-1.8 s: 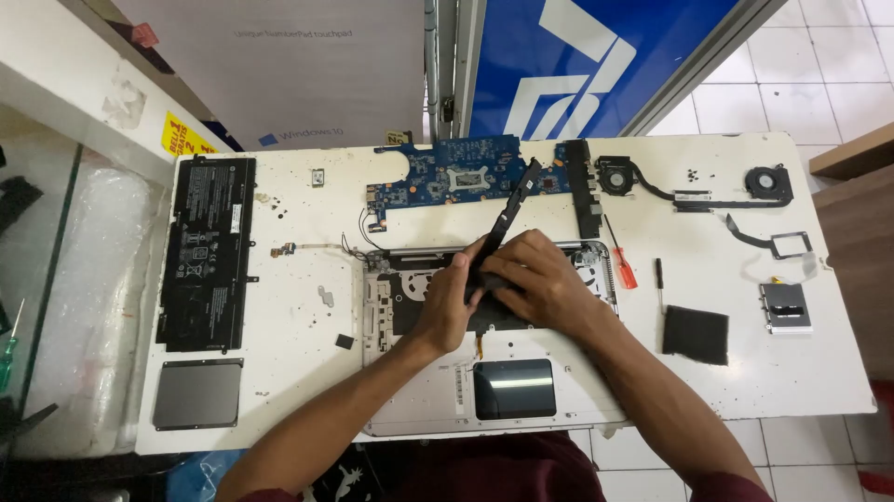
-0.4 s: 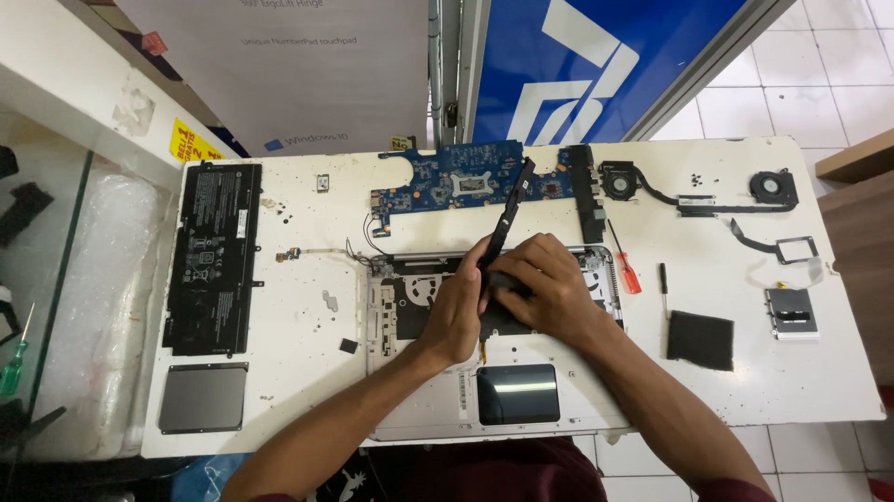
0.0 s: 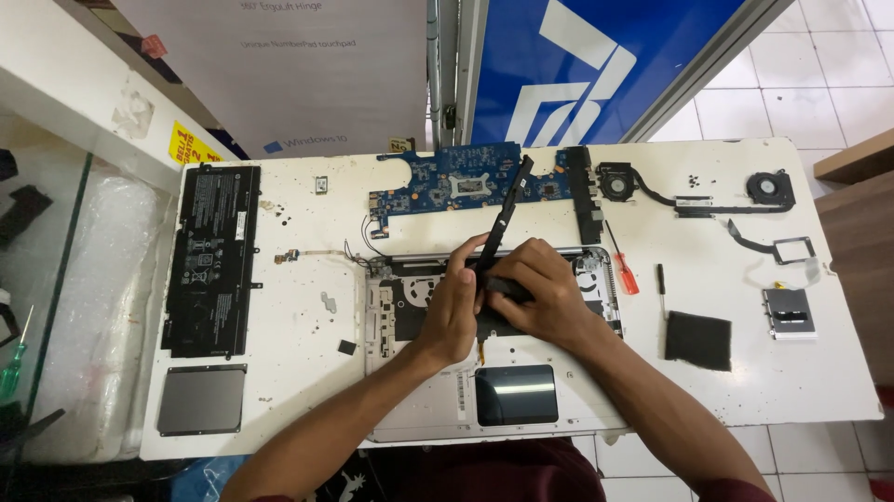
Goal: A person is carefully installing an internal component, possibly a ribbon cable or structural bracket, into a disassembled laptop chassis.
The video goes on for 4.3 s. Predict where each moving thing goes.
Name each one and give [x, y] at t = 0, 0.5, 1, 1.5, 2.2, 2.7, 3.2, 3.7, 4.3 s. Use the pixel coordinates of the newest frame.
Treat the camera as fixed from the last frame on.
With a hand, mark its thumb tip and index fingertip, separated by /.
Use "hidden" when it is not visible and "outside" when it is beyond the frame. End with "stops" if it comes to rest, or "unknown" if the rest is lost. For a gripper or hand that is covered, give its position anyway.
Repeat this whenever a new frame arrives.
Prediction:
small black foam sponge: [504, 287] [509, 293] [509, 293] [506, 294] [507, 293] [506, 294] [508, 296] [503, 305] [499, 302]
right hand: [484, 282]/[488, 275] [490, 287]/[492, 280] [487, 291]/[493, 279] [485, 288]/[488, 279] [484, 294]/[491, 277] [493, 295]/[491, 280] [487, 296]/[493, 282] [482, 309]/[487, 295] [485, 302]/[487, 294]

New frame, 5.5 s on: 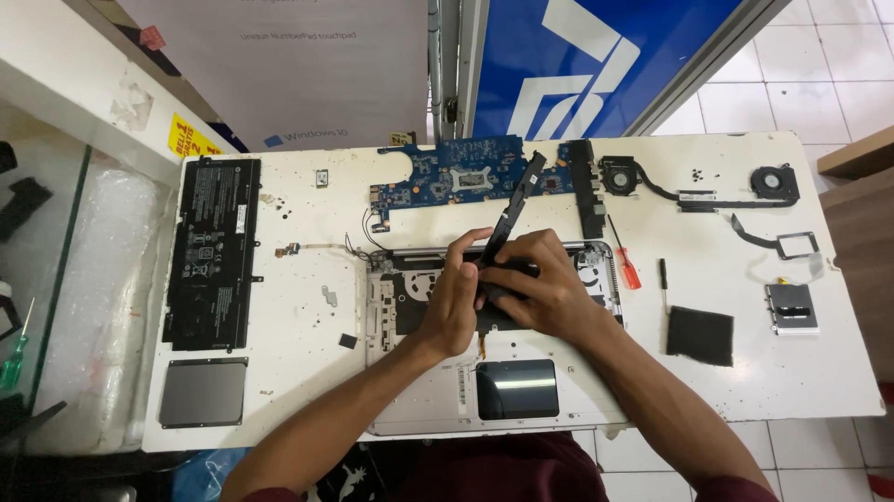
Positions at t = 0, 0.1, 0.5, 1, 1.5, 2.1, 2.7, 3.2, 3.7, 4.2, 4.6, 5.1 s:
small black foam sponge: [508, 279] [511, 277] [527, 271] [507, 292] [503, 286] [512, 280] [503, 277] [513, 274] [504, 269] [505, 274] stops
left hand: [464, 265]/[492, 233] [460, 264]/[487, 233] [451, 263]/[486, 229] [443, 278]/[476, 233] [448, 280]/[480, 239] [435, 265]/[470, 234] [446, 269]/[476, 237] [447, 265]/[478, 238] [464, 273]/[481, 244] [481, 281]/[486, 253] [482, 280]/[486, 256] [473, 273]/[486, 256]
right hand: [489, 285]/[487, 280] [490, 286]/[489, 281] [511, 265]/[505, 260] [495, 297]/[493, 282] [493, 278]/[484, 275] [500, 276]/[499, 266] [503, 269]/[490, 261] [510, 265]/[502, 258] [503, 258]/[488, 250] [493, 266]/[487, 258] stops

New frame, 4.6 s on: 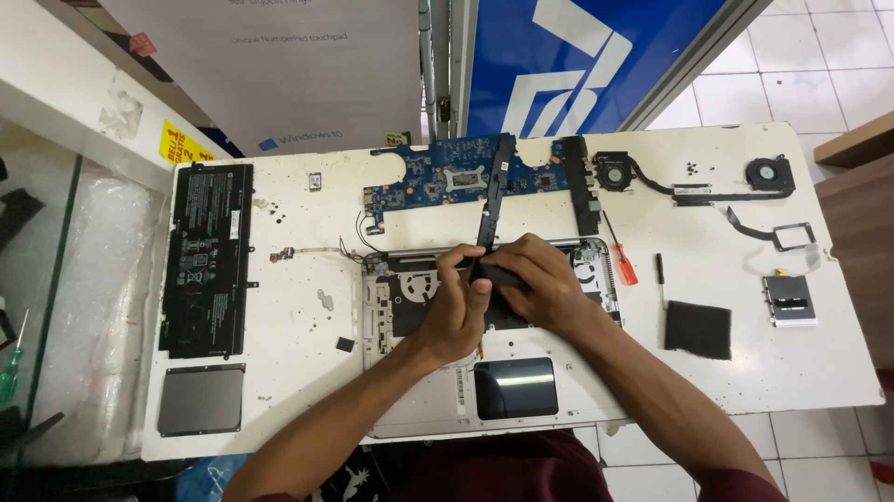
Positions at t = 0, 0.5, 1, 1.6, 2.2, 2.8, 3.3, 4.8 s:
long black plastic speaker bar: [489, 218] [491, 225] [491, 223] [503, 222] [501, 220] [502, 226] stops
small black foam sponge: [501, 276] [501, 277] [502, 281] [515, 278] [525, 275] [513, 275] [520, 269] [518, 259]
right hand: [490, 267]/[487, 261] [488, 270]/[484, 261] [488, 275]/[485, 265] [495, 269]/[494, 263] [500, 269]/[509, 257] [491, 275]/[493, 259] [494, 259]/[503, 252] [507, 242]/[500, 242]

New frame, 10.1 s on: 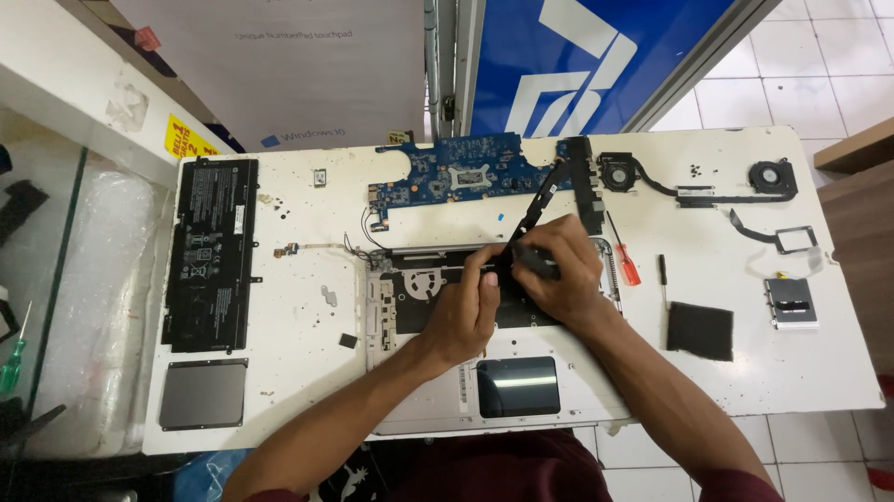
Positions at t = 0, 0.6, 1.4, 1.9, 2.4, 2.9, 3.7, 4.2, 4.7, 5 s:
long black plastic speaker bar: [525, 224] [523, 219] [525, 215] [532, 213] [533, 212] [538, 210] [482, 259] [476, 258] [463, 251] [461, 248]
small black foam sponge: [536, 261] [534, 254] [543, 240] [541, 244] [528, 251] [527, 246] [506, 294] [502, 303] [494, 296] [518, 297]
left hand: [487, 280]/[504, 250] [483, 267]/[502, 228] [492, 274]/[504, 226] [495, 285]/[509, 233] [493, 281]/[507, 233] [496, 281]/[513, 230] [478, 239]/[489, 250] [468, 239]/[483, 244] [450, 231]/[466, 234] [437, 220]/[447, 226]
right hand: [512, 249]/[522, 247] [515, 240]/[518, 238] [527, 222]/[535, 228] [543, 211]/[529, 270] [528, 222]/[529, 290] [537, 219]/[521, 279] [484, 277]/[514, 323] [478, 306]/[510, 337] [479, 302]/[497, 310] [499, 309]/[508, 306]

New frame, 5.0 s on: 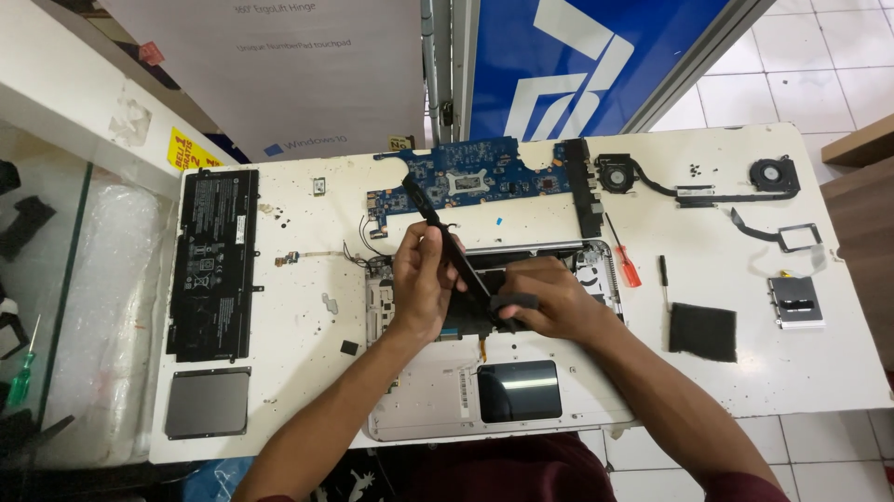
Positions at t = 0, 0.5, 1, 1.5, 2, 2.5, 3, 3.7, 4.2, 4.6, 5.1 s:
long black plastic speaker bar: [457, 255] [456, 255] [465, 251] [478, 242] [479, 239] [481, 267] [460, 302] [507, 258] [484, 234] [502, 256] [510, 260]
small black foam sponge: [514, 303] [524, 312] [566, 222] [558, 244] [556, 257] [562, 271] [550, 257] [592, 252] [587, 255] [617, 233] [619, 229]
left hand: [432, 228]/[443, 233] [430, 230]/[437, 240] [441, 239]/[442, 244] [461, 249]/[464, 239] [461, 246]/[469, 219] [447, 240]/[475, 221] [489, 262]/[508, 282] [483, 264]/[482, 248] [447, 238]/[457, 229] [464, 252]/[474, 246] [480, 257]/[490, 256]
right hand: [495, 315]/[505, 311] [503, 328]/[506, 309] [561, 225]/[541, 217] [508, 252]/[512, 232] [515, 250]/[521, 255] [550, 287]/[520, 267] [519, 262]/[512, 237] [566, 251]/[561, 240] [568, 296]/[567, 248] [593, 238]/[599, 227] [594, 228]/[605, 223]

